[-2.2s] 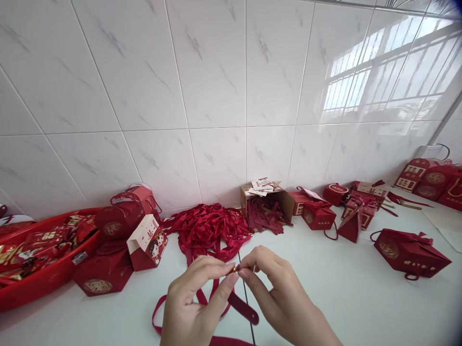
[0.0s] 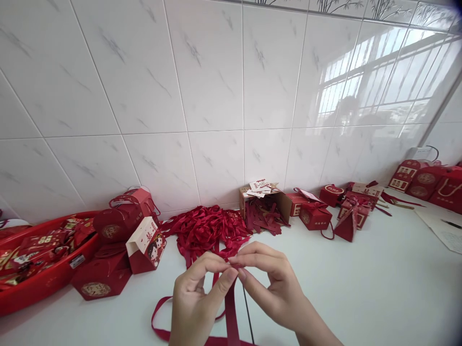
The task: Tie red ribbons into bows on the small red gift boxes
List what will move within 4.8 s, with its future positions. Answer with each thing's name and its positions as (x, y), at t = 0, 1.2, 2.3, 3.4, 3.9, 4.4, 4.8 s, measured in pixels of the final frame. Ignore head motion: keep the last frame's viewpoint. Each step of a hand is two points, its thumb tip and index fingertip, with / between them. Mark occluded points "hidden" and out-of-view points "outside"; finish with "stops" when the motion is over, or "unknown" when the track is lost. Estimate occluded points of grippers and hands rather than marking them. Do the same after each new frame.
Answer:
short dark red strap handle: (231, 306) (238, 297) (235, 283) (249, 256) (260, 268) stops
plain red triangular gift box: hidden (123, 279) (123, 279) (123, 279) (145, 271) (221, 265) (218, 270)
left hand: (233, 267)/(230, 278) (225, 262)/(231, 260) (222, 275)/(229, 285) (133, 248)/(102, 253) (138, 249)/(120, 246) (215, 254)/(205, 236) (211, 249)/(216, 245)
right hand: (240, 273)/(229, 262) (239, 256)/(230, 256) (238, 283)/(230, 275) (251, 252)/(247, 255) (242, 259)/(245, 248) (239, 259)/(246, 218) (236, 246)/(241, 237)

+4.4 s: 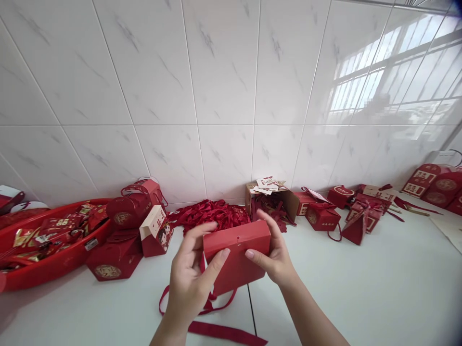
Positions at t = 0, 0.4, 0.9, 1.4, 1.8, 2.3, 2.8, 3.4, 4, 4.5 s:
plain red triangular gift box: (235, 258) (232, 262) (196, 249) (182, 252) (196, 286) (227, 288) (227, 295) (228, 299) (197, 279) (192, 276)
white folded card with wedding couple print: (266, 183) (266, 183) (265, 184) (260, 183) (229, 238) (238, 260) (233, 262) (232, 264) (198, 249) (191, 249)
left hand: (225, 246)/(215, 228) (222, 241)/(225, 238) (193, 235)/(195, 231) (183, 232)/(184, 229) (206, 239)/(209, 237) (214, 236)/(214, 235) (225, 235)/(223, 232) (229, 236)/(223, 233) (200, 230)/(194, 230) (188, 228)/(180, 227)
right hand: (248, 253)/(255, 213) (245, 240)/(250, 232) (259, 189)/(261, 185) (266, 195)/(276, 179) (250, 246)/(246, 224) (249, 232)/(248, 235) (241, 237)/(242, 237) (239, 239)/(242, 237) (261, 242)/(255, 233) (260, 263)/(262, 262)

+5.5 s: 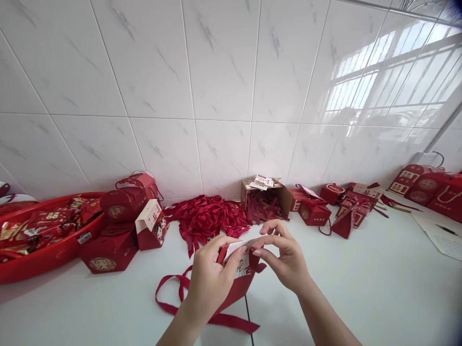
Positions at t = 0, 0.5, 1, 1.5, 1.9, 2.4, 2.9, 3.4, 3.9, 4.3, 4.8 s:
short dark red strap handle: (256, 261) (252, 260) (254, 261) (256, 266) (255, 284) (241, 266) (245, 264) (293, 251) (296, 250) (286, 271) (285, 267)
plain red triangular gift box: (237, 281) (236, 279) (237, 279) (245, 273) (250, 276) (237, 262) (234, 260) (250, 265) (260, 268) (253, 268) (251, 269)
white folded card with wedding couple print: (242, 257) (240, 257) (241, 257) (247, 254) (254, 263) (240, 255) (232, 254) (248, 266) (260, 273) (251, 276) (251, 276)
left hand: (242, 244)/(243, 246) (242, 245)/(242, 247) (243, 247)/(244, 247) (249, 255)/(252, 255) (263, 274)/(256, 270) (239, 254)/(238, 254) (233, 252)/(233, 254) (248, 264)/(248, 264) (263, 279)/(263, 282) stops
right hand: (254, 248)/(253, 251) (251, 248)/(251, 250) (252, 247)/(251, 248) (254, 251)/(261, 238) (263, 272)/(257, 247) (262, 260)/(278, 256) (246, 275)/(248, 283) (304, 248)/(306, 249) (298, 253)/(299, 239) (273, 268)/(265, 266) (274, 263)/(266, 265)

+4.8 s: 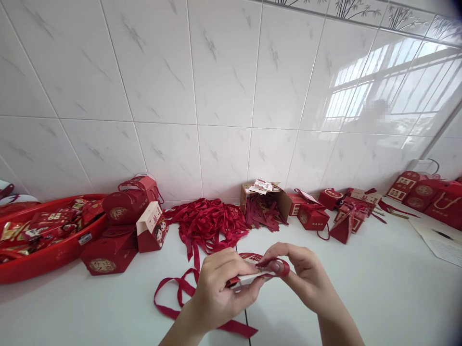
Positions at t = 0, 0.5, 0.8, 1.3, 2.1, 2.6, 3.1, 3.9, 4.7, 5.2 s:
short dark red strap handle: (282, 267) (279, 275) (279, 275) (276, 279) (275, 285) (269, 276) (259, 277) (252, 242) (326, 209) (321, 197)
plain red triangular gift box: (250, 268) (248, 268) (247, 269) (244, 275) (243, 278) (245, 278) (248, 279) (242, 282) (316, 237) (312, 196)
white folded card with wedding couple print: (250, 275) (247, 272) (246, 271) (243, 278) (242, 279) (240, 275) (243, 267) (246, 266) (319, 223) (313, 193)
left hand: (259, 277)/(259, 280) (259, 274)/(258, 274) (259, 272)/(253, 266) (257, 275)/(264, 264) (255, 277)/(255, 274) (255, 270)/(251, 272) (249, 263)/(251, 260) (246, 250)/(246, 245) (234, 246)/(232, 252) (206, 231)/(205, 245)
right hand: (272, 262)/(264, 265) (272, 269)/(265, 276) (271, 270)/(264, 277) (270, 273)/(261, 282) (268, 280)/(260, 283) (271, 277)/(263, 270) (263, 272)/(264, 259) (266, 249)/(258, 235) (325, 227)/(329, 228) (318, 212)/(323, 202)

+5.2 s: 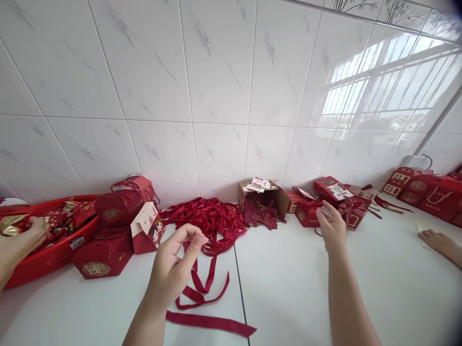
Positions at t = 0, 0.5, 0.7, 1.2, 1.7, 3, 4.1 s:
short dark red strap handle: (318, 194) (313, 183) stops
red and cream gift box with cartoon couple: (147, 229) (147, 229) (147, 229) (151, 223) (184, 231) (223, 260) hidden
right hand: (315, 209)/(321, 200) (261, 217)/(258, 216) (263, 221)/(260, 221) (275, 212)/(273, 213) (262, 215)/(261, 204) (259, 277)/(249, 262) (265, 207)/(262, 206)

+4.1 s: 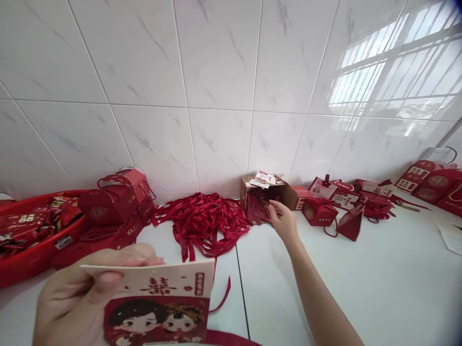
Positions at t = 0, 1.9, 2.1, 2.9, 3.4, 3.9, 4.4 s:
red and cream gift box with cartoon couple: hidden (139, 303) (159, 311) (216, 330) (255, 344) (258, 344) (264, 342)
short dark red strap handle: hidden hidden (279, 211) (282, 234) (290, 281) (272, 293) (273, 300)
right hand: (271, 207)/(267, 205) (262, 203)/(263, 203) (285, 208)/(284, 206) (285, 210)/(283, 206) (280, 251)/(276, 267) (272, 285)/(255, 311) (271, 290)/(258, 317)

